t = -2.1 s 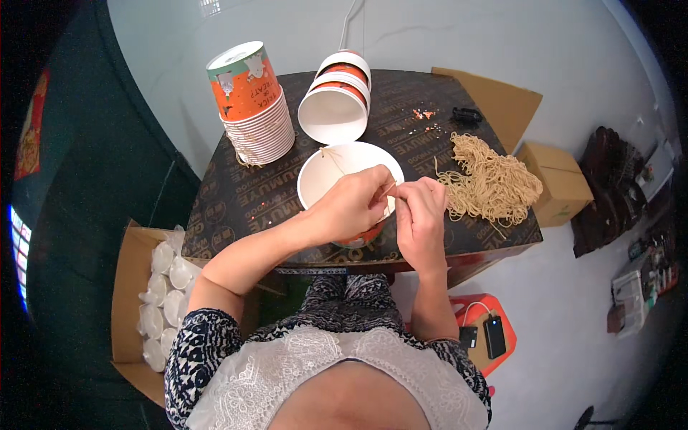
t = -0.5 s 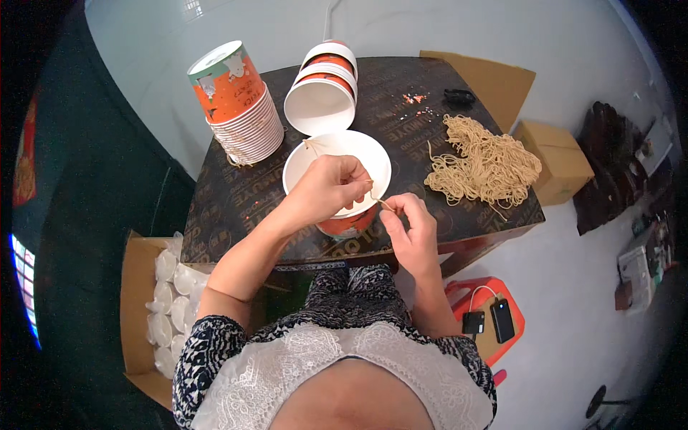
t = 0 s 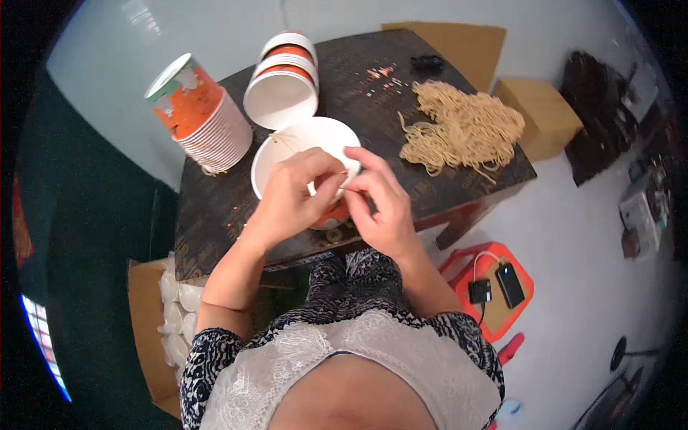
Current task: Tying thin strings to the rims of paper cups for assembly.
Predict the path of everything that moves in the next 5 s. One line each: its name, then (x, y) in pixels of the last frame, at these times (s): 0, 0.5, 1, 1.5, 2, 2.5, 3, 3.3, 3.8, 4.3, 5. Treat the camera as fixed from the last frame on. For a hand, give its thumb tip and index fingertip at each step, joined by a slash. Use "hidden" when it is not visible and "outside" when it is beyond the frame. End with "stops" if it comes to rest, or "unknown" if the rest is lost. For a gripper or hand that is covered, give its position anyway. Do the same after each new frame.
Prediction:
orange and green paper cup: (307, 171) (322, 162) (325, 163) (325, 162) (328, 163) (321, 174) (317, 174) (318, 174) (319, 174) (319, 175) (326, 173)
thin tan string: (344, 181) (332, 175) (330, 180) (325, 181) (327, 182) (346, 194) (354, 195) (349, 192) (349, 197) (351, 200) (375, 194)
left hand: (337, 179)/(336, 175) (324, 178)/(324, 179) (317, 174)/(317, 172) (312, 173)/(314, 171) (313, 173)/(315, 172) (328, 197)/(328, 195) (338, 209)/(343, 201) (341, 212)/(344, 204) (340, 201)/(341, 196) (339, 205)/(343, 201) (338, 203)/(334, 204)
right hand: (350, 191)/(353, 186) (337, 192)/(344, 187) (336, 192)/(345, 188) (331, 199)/(341, 194) (333, 205)/(340, 199) (360, 195)/(361, 195) (357, 194)/(363, 188) (360, 194)/(365, 190) (359, 200)/(361, 198) (362, 197)/(359, 201) (401, 178)/(399, 164)

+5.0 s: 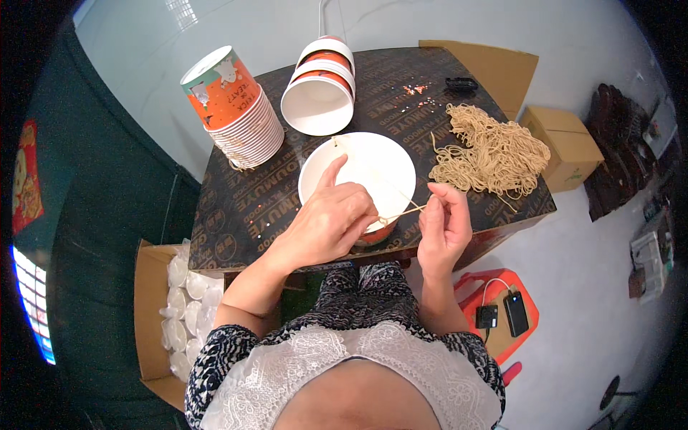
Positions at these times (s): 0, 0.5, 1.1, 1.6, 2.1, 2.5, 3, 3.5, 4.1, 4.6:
orange and green paper cup: (359, 186) (360, 186) (336, 164) (166, 178) (162, 65) (213, 62) (219, 84) stops
orange and green paper cup: (318, 103) (318, 103) (318, 103) (318, 103) (318, 103) (318, 103) (318, 103) (323, 105) (322, 115) (319, 130)
thin tan string: (404, 212) (410, 211) (364, 166) (254, 133) (179, 117) hidden hidden hidden hidden hidden
left hand: (368, 216)/(364, 217) (356, 218)/(353, 217) (319, 218)/(274, 176) (221, 205)/(135, 199) (173, 95)/(146, 49) (216, 99)/(215, 40) (264, 104)/(265, 85) (307, 86)/(309, 80) (305, 94)/(313, 87) (308, 103)/(317, 94)
right hand: (431, 199)/(430, 186) (421, 199)/(417, 185) (351, 224)/(361, 216) (355, 223)/(355, 229) (363, 211)/(364, 218) (364, 213)/(364, 222) (361, 215)/(362, 221) stops

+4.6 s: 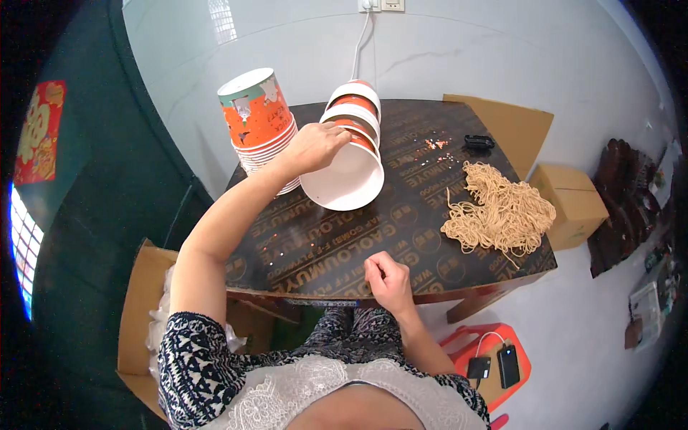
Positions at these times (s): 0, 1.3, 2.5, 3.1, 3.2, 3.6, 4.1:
orange and green paper cup: (343, 172) (356, 214) (355, 228) stops
thin tan string: hidden hidden (446, 189) (453, 238) (452, 239) (450, 240) (447, 245)
left hand: (337, 145)/(346, 137) (317, 188)/(330, 177) (362, 294)/(369, 293) (448, 241)/(449, 239) (448, 239)/(450, 241) (447, 237)/(447, 241) (449, 251)/(447, 255)
right hand: (370, 261)/(369, 266) (435, 242)/(428, 250) (452, 195)/(454, 197) (458, 243)/(461, 244) (456, 246)/(459, 246) (449, 249)/(454, 245) (451, 246)/(451, 243)

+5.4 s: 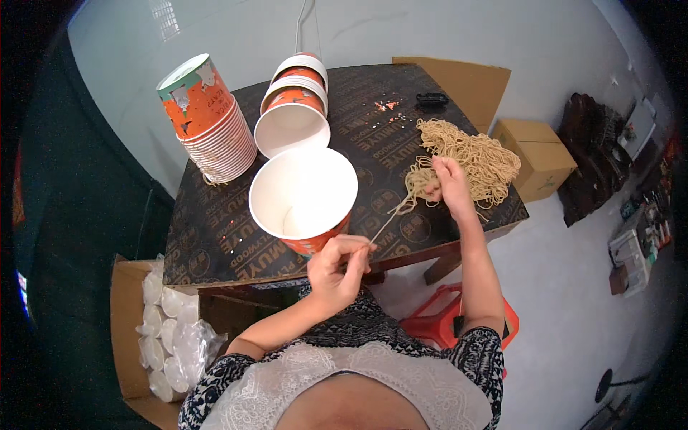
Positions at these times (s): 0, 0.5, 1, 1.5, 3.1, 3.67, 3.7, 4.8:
thin tan string: (390, 219) (356, 234) (257, 301) (282, 314) (321, 299) stops
left hand: (363, 248)/(362, 250) (293, 270)/(295, 273) (90, 350)/(101, 351) (283, 287)/(281, 286) (280, 238)/(285, 243) (311, 214)/(324, 198) (314, 218)/(328, 203) (326, 216)/(318, 217)
right hand: (438, 163)/(430, 164) (419, 196)/(411, 186) (428, 163)/(427, 159) (408, 196)/(399, 178) (347, 244)/(352, 255) (340, 234)/(346, 241) (339, 234)/(346, 241) (339, 230)/(340, 235)

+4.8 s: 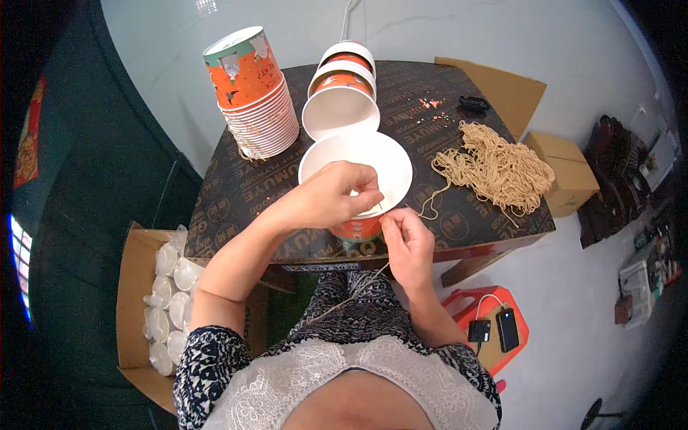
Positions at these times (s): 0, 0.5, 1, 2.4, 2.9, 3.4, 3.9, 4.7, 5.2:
orange and green paper cup: (356, 184) (355, 178) (353, 177) (363, 181) (362, 182) (362, 182) (358, 181) (368, 174) (371, 176)
thin tan string: (363, 286) (387, 257) (404, 253) (407, 263) (406, 260) (409, 262) (409, 263) (380, 239) (383, 241)
left hand: (376, 202)/(366, 202) (390, 191)/(379, 194) (393, 191)/(392, 191) (396, 188)/(393, 187) (390, 195)/(389, 189) (390, 200)/(395, 188) (383, 197)/(391, 180) (368, 206)/(378, 190) (375, 204)/(381, 194)
right hand: (384, 218)/(383, 223) (390, 203)/(387, 210) (413, 193)/(407, 201) (406, 194)/(411, 190) (410, 193)/(408, 187) (410, 191)/(408, 182) (408, 219)/(403, 209) (400, 185)/(392, 176) (394, 195)/(399, 195)

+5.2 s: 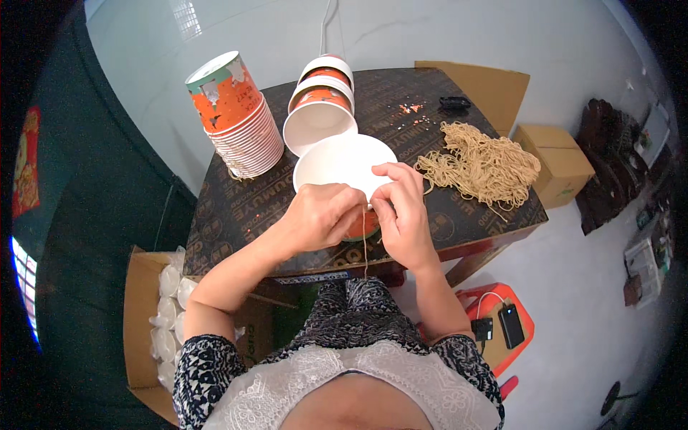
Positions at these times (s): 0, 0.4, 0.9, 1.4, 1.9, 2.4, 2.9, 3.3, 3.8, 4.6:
thin tan string: (365, 247) (364, 243) (381, 258) (375, 203) (373, 201) (376, 202) (374, 203) (372, 203) (382, 261) (398, 208)
left hand: (355, 212)/(359, 202) (352, 197)/(350, 196) (357, 194)/(351, 191) (359, 198)/(353, 196) (361, 200)/(355, 197) (363, 212)/(357, 206) (365, 210)/(360, 203) (361, 202)/(360, 196) (367, 207)/(363, 201) (315, 187)/(331, 181)
right hand: (373, 202)/(378, 201) (384, 209)/(388, 208) (393, 218)/(394, 211) (376, 215)/(380, 212) (377, 205)/(383, 202) (379, 202)/(385, 198) (378, 205)/(379, 198) (376, 207)/(376, 203) (379, 204)/(376, 201) (413, 214)/(410, 207)

